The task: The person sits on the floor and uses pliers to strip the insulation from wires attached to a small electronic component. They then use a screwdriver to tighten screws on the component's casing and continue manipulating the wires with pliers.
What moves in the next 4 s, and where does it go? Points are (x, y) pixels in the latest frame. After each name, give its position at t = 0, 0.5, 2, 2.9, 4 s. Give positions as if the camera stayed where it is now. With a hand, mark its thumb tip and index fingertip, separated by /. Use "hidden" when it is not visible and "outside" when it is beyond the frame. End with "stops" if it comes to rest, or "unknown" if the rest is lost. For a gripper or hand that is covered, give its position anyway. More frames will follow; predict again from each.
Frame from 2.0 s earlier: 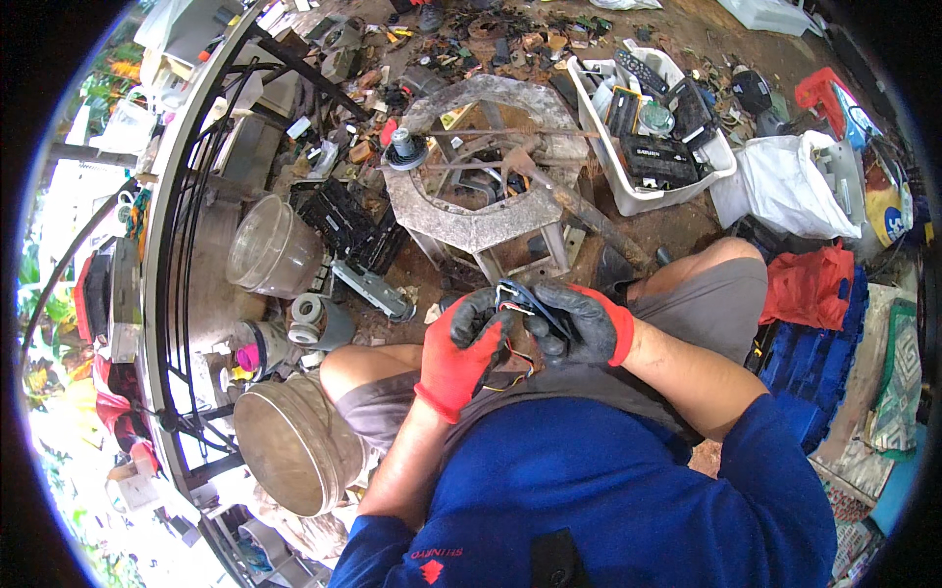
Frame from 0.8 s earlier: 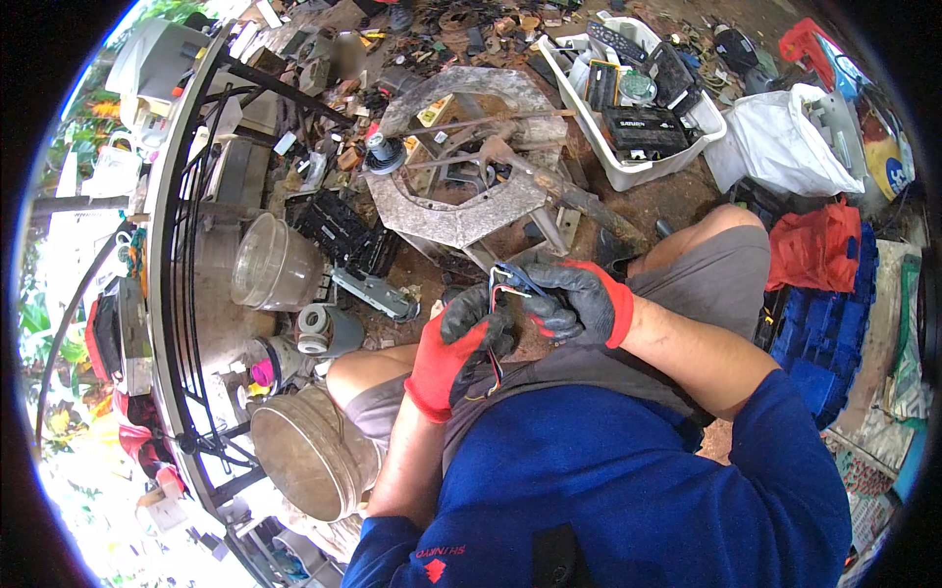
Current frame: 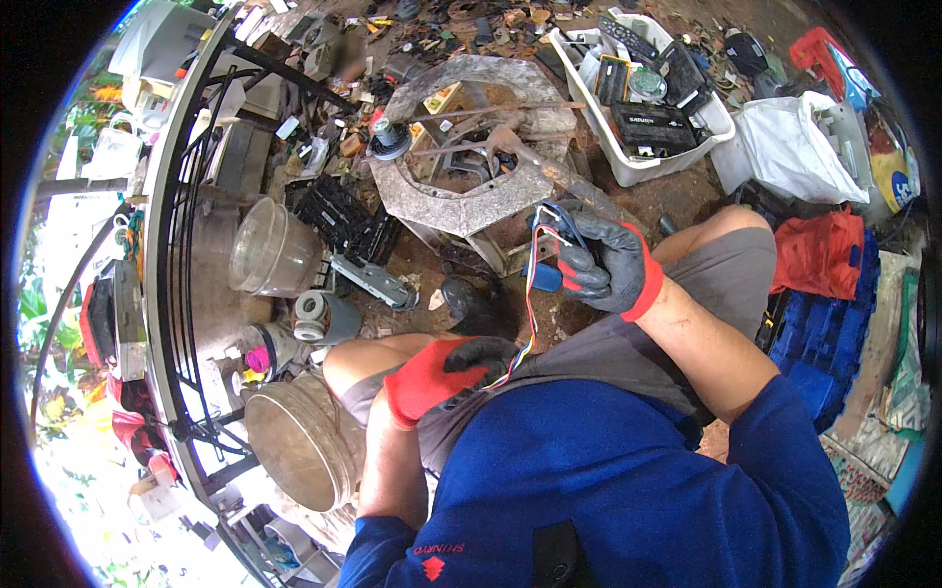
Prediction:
blue electronic component with coloured wires: (558, 226) (565, 220) (559, 236) (531, 282) (527, 279)
left hand: (489, 376)/(506, 347) (475, 411)/(499, 372) (391, 350)/(394, 333) (508, 301)/(504, 275) (504, 302)/(501, 284)
right hand: (578, 215)/(547, 222) (586, 206)/(559, 227) (578, 218)/(546, 240) (551, 283)/(530, 272) (542, 256)/(528, 259)

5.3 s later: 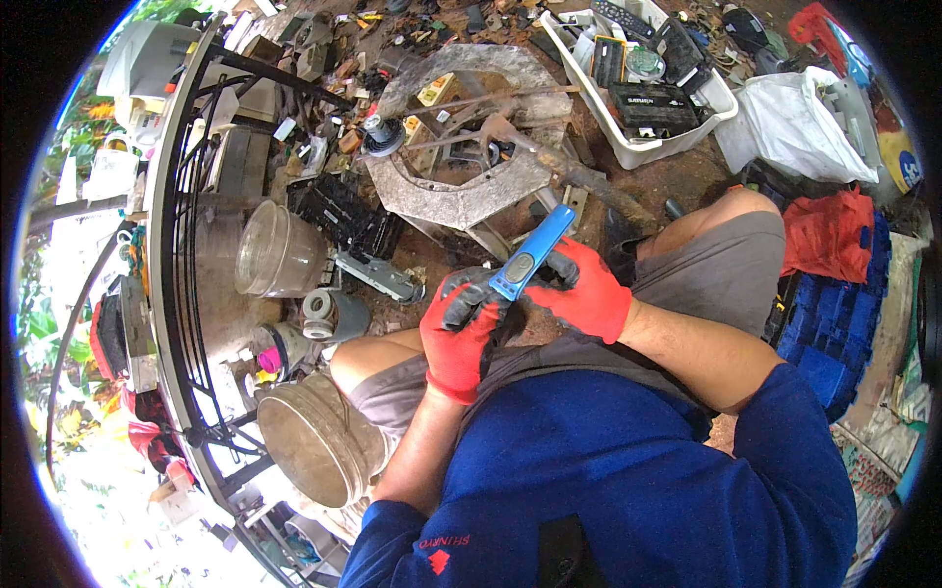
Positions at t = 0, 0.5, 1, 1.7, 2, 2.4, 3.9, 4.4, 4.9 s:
blue electronic component with coloured wires: (531, 253) (532, 249) (518, 238) (524, 222) (521, 230) (513, 210) (457, 248) (440, 263) (424, 247)
left hand: (496, 301)/(486, 285) (495, 294)/(489, 281) (470, 280)/(483, 273) (455, 263)/(479, 247) (487, 285)/(497, 284) (448, 272)/(464, 275) (394, 271)/(402, 252) (376, 277)/(376, 263) (368, 276)/(369, 273)
right hand: (526, 296)/(526, 253) (526, 284)/(516, 257) (518, 270)/(503, 269) (523, 256)/(507, 251) (524, 260)/(511, 251) (543, 225)/(545, 242) (536, 279)/(517, 236) (532, 300)/(518, 282) (522, 327)/(485, 310)

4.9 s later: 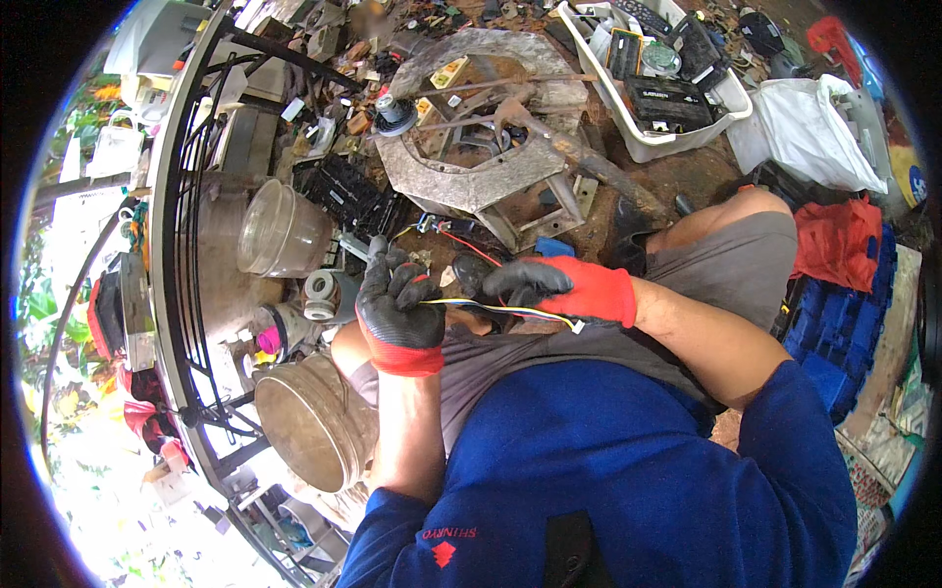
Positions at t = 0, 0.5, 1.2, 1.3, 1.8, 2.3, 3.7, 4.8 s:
blue electronic component with coloured wires: (434, 226) (444, 257) (550, 287) (546, 291) (546, 286) (530, 282) (457, 277) (486, 227)
left hand: (375, 254)/(376, 251) (380, 261)/(385, 257) (456, 279)/(438, 247) (484, 279)/(476, 246) (463, 269)/(483, 274) (445, 265)/(460, 276) (434, 286)/(440, 273) (478, 257)/(484, 256)
right hand: (531, 313)/(493, 293) (539, 284)/(516, 291) (541, 254)/(515, 263) (536, 258)/(513, 266) (539, 249)/(521, 262) (536, 253)/(523, 265) (770, 223)/(752, 191) (530, 205)/(550, 180)

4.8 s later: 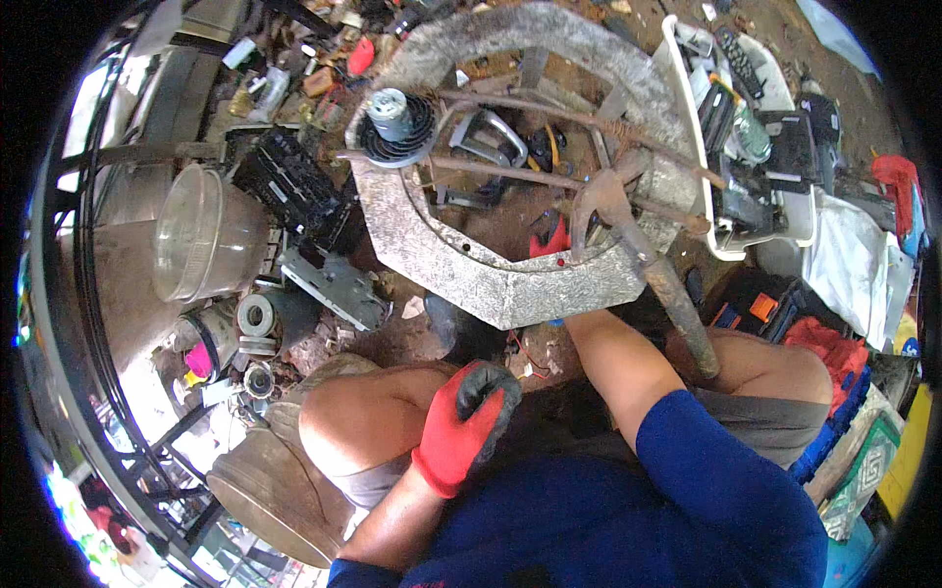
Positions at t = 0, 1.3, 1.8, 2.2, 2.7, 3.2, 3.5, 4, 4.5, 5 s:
blue electronic component with coloured wires: (515, 347) (483, 345) (511, 376) (542, 410) (448, 411) (496, 463) (503, 459) (500, 477) (514, 463) (540, 473)
yellow-handled pliers: hidden (555, 320) (559, 435) (554, 407) (549, 481) (530, 432) (529, 410) (532, 410) (536, 421) (543, 433)
left hand: (503, 394)/(511, 390) (460, 352)/(463, 341) (520, 421)/(532, 413) (530, 431)/(542, 427) (418, 423)/(419, 387) (497, 454)/(493, 448) (518, 459)/(515, 429) (518, 478)/(523, 452) (500, 456)/(505, 438) (492, 465)/(501, 471)
right hand: (528, 239)/(557, 213) (554, 333)/(569, 301) (583, 416)/(594, 370) (546, 454)/(541, 385) (565, 511)/(533, 471) (549, 466)/(531, 442) (546, 442)/(531, 404) (549, 436)/(548, 390) (537, 454)/(517, 424) (533, 472)/(518, 444)

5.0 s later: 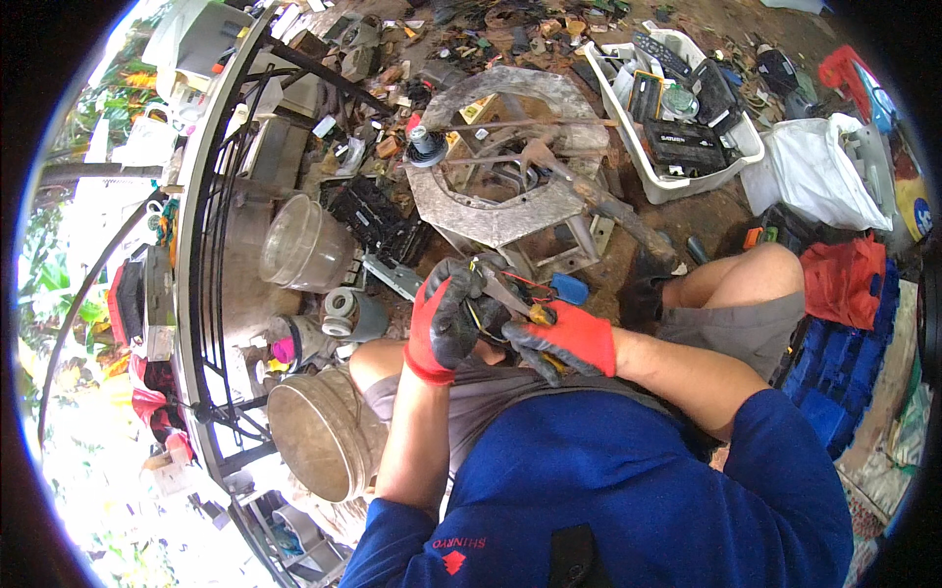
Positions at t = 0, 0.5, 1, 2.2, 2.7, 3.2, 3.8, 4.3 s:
blue electronic component with coloured wires: (500, 298) (505, 294) (507, 295) (511, 310) (510, 311) (509, 311) (520, 285) (510, 313)
yellow-handled pliers: (524, 310) (529, 305) (528, 311) (534, 298) (533, 296) (531, 297) (571, 248) (531, 273)
left hand: (460, 276)/(470, 290) (463, 273)/(478, 290) (459, 273)/(476, 285) (471, 273)/(486, 289) (477, 269)/(492, 286) (488, 280)/(494, 290) (384, 259)/(393, 263) (351, 249)/(357, 256)
right hand: (517, 340)/(511, 329) (527, 333)/(515, 303) (518, 338)/(505, 327) (535, 323)/(528, 290) (535, 322)/(525, 288) (527, 328)/(522, 302) (553, 275)/(541, 249) (529, 310)/(526, 264)

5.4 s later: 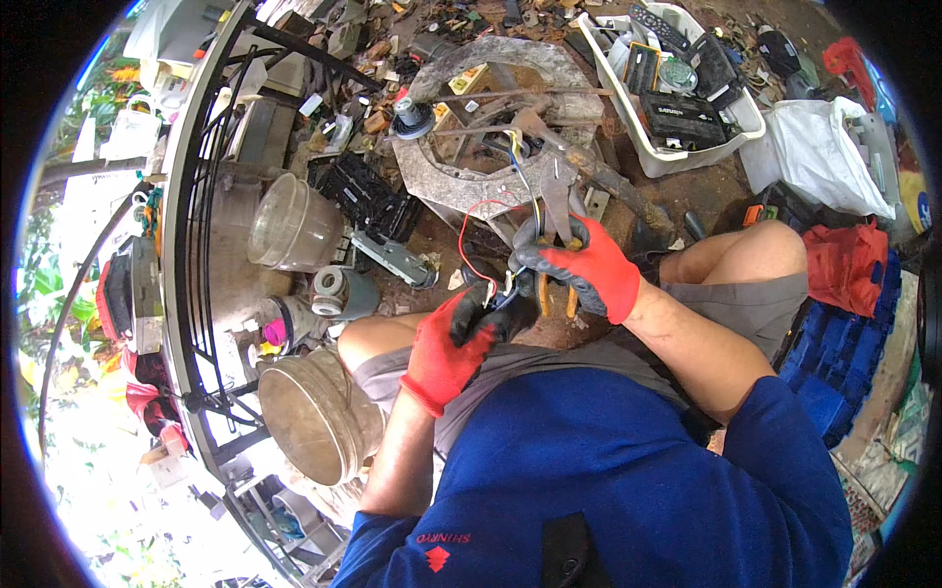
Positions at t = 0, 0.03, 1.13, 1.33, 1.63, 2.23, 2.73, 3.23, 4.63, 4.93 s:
blue electronic component with coloured wires: (506, 291) (507, 291) (503, 284) (503, 284) (480, 275) (398, 262) (462, 209) (531, 220) (580, 258) (568, 260)
yellow-handled pliers: (556, 243) (558, 242) (552, 244) (552, 244) (546, 248) (573, 225) (608, 194) stops
left hand: (488, 327)/(483, 290) (488, 328)/(483, 290) (500, 314)/(485, 282) (494, 313)/(481, 279) (480, 290)/(482, 270) (423, 296)/(415, 268) (472, 240)/(471, 194) (551, 259)/(540, 218) (576, 281)/(590, 246) (553, 268)/(564, 253)
right hand: (534, 254)/(524, 229) (535, 254)/(525, 232) (530, 263)/(515, 232) (533, 265)/(516, 232) (531, 253)/(526, 228) (494, 192)/(490, 163) (811, 313)/(812, 305) (712, 320)/(727, 306) (630, 256)/(636, 206) (625, 261)/(625, 220)

